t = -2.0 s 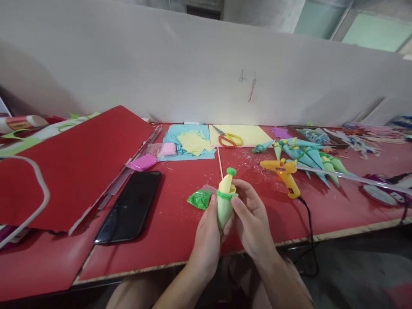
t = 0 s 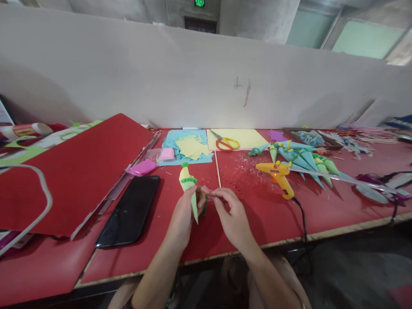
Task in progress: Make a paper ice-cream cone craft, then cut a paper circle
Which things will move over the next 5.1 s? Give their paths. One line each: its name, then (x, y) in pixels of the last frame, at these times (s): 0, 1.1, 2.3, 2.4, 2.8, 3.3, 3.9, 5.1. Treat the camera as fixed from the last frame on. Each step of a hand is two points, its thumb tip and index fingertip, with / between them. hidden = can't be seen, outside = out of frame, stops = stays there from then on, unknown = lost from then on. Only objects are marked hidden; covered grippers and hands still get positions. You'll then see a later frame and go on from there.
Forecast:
green and yellow paper ice-cream cone: (190, 189) (195, 188) (196, 184) (200, 184) (212, 193) stops
small plastic bag of green clay: (204, 203) (210, 203) (219, 202) (218, 201) (224, 198) (223, 197) (222, 198) (224, 202)
left hand: (199, 185)/(207, 194) (206, 187)/(207, 202) (207, 190)/(215, 193) (208, 190)/(218, 195) (213, 191)/(223, 214) (213, 194)/(223, 218) (210, 190)/(223, 213) (226, 199)/(222, 197)
right hand: (216, 199)/(208, 196) (212, 204)/(205, 204) (222, 196)/(221, 196) (222, 197)/(223, 199) (233, 202)/(233, 202) (228, 204)/(225, 202) (229, 205)/(226, 204) (238, 190)/(230, 193)

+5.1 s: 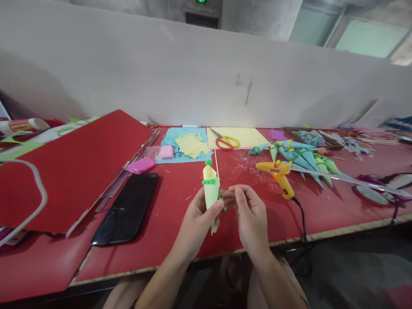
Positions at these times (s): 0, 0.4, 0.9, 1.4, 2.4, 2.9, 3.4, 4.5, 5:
green and yellow paper ice-cream cone: (210, 189) (213, 189) (218, 192) (220, 193) (223, 196) (207, 188) (182, 179) (210, 185) (195, 181)
small plastic bag of green clay: (223, 201) (223, 196) (216, 196) (208, 197) (208, 197) (222, 200) (216, 199) hidden (217, 198)
left hand: (225, 198)/(221, 195) (228, 199)/(224, 193) (230, 202)/(227, 199) (232, 204)/(229, 206) (235, 208)/(234, 208) (221, 198)/(217, 202) (201, 190)/(194, 196) (212, 199)/(210, 193) (207, 184)/(206, 196)
right hand: (237, 189)/(229, 191) (233, 191)/(227, 188) (237, 190)/(233, 187) (228, 198)/(226, 195) (232, 196)/(232, 191) (235, 192)/(230, 186) (216, 205)/(210, 194) (220, 202)/(209, 196) (227, 193)/(226, 184)

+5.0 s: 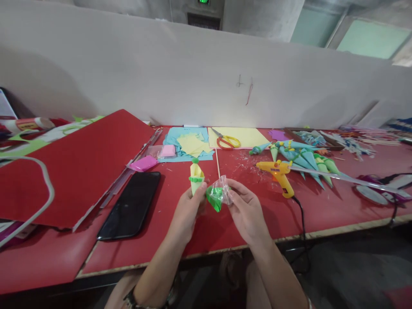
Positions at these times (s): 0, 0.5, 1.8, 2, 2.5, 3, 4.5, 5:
green and yellow paper ice-cream cone: (196, 179) (202, 182) (193, 184) (194, 184) (193, 182) (199, 181) (199, 181) (206, 183)
small plastic bag of green clay: (218, 195) (223, 194) (215, 194) (216, 195) (214, 193) (209, 184) (195, 175) (195, 175)
left hand: (208, 182)/(207, 194) (217, 188)/(211, 202) (215, 191)/(215, 190) (217, 191)/(215, 193) (213, 187)/(210, 190) (212, 189)/(207, 189) (213, 189)/(210, 188) (221, 193)/(214, 204)
right hand: (228, 191)/(226, 182) (234, 190)/(234, 182) (223, 197)/(219, 191) (222, 198)/(220, 196) (244, 183)/(242, 182) (241, 183)/(238, 186) (233, 186)/(231, 190) (239, 186)/(234, 195)

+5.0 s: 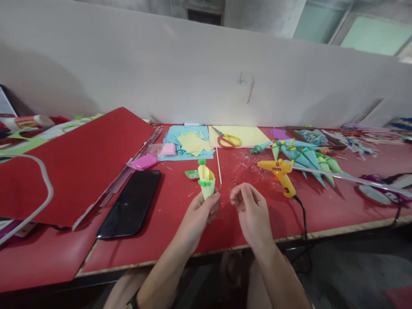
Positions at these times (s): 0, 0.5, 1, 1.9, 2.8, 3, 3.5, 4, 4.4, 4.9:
green and yellow paper ice-cream cone: (207, 182) (212, 185) (215, 186) (221, 190) (223, 191) (222, 191) (221, 191) (220, 193) (222, 194) (230, 195)
left hand: (222, 192)/(214, 203) (225, 195)/(221, 204) (229, 198)/(225, 206) (238, 202)/(230, 212) (239, 203)/(229, 213) (239, 203)/(230, 212) (234, 204)/(230, 211) (230, 205)/(228, 208) (228, 206)/(227, 205) (225, 207)/(224, 206)
right hand: (240, 185)/(235, 194) (238, 186)/(234, 188) (236, 186)/(234, 186) (228, 194)/(223, 189) (232, 192)/(225, 193) (230, 193)/(227, 193) (227, 195)/(226, 194) (224, 199)/(228, 195) stops

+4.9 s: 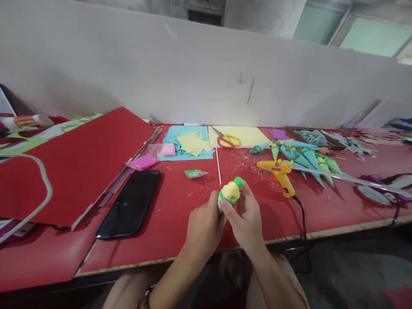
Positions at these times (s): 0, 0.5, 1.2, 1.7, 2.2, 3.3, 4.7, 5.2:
green and yellow paper ice-cream cone: (229, 195) (189, 176) (205, 186) (202, 184) (202, 184) (199, 185) (194, 162) (197, 174)
small plastic bag of green clay: (195, 173) (195, 173) (195, 173) (195, 173) (195, 173) (195, 173) (206, 171) (220, 186)
left hand: (225, 207)/(223, 206) (202, 184)/(199, 193) (200, 194)/(204, 183) (199, 193)/(199, 184) (199, 193)/(198, 181) (196, 194)/(200, 184) (198, 172)/(194, 170) (211, 185)/(207, 185)
right hand: (221, 201)/(227, 194) (227, 193)/(224, 180) (218, 202)/(212, 191) (216, 202)/(210, 193) (216, 202)/(210, 194) (219, 196)/(212, 190) (228, 191)/(223, 184) (226, 188)/(224, 187)

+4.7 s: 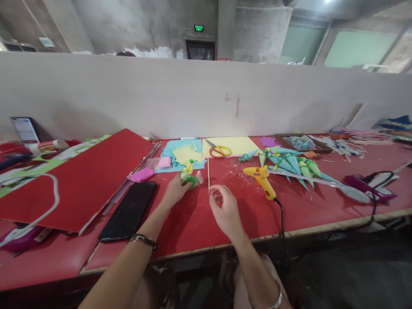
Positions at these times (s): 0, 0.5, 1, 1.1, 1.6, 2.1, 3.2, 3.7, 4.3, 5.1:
green and yellow paper ice-cream cone: (187, 173) (186, 183) (172, 186) (172, 186) (173, 188) (172, 189) (174, 193) (180, 190) (183, 192) (195, 195)
small plastic bag of green clay: (194, 180) (200, 192) (197, 194) (197, 194) (197, 197) (194, 199) (195, 204) (190, 191) (176, 192) (176, 192)
left hand: (191, 182)/(187, 180) (197, 193)/(196, 193) (191, 192)/(186, 195) (191, 193)/(186, 196) (191, 196)/(184, 200) (191, 197)/(184, 201) (194, 203)/(189, 205) (188, 198)/(185, 199) (186, 197)/(185, 191) (203, 206)/(199, 210)
right hand: (213, 197)/(209, 191) (210, 195)/(209, 194) (213, 194)/(213, 200) (213, 193)/(212, 198) (211, 200)/(212, 197) (209, 201)/(201, 198) (202, 204)/(199, 206) (224, 188)/(218, 189) (211, 195)/(213, 197) (213, 194)/(214, 198)

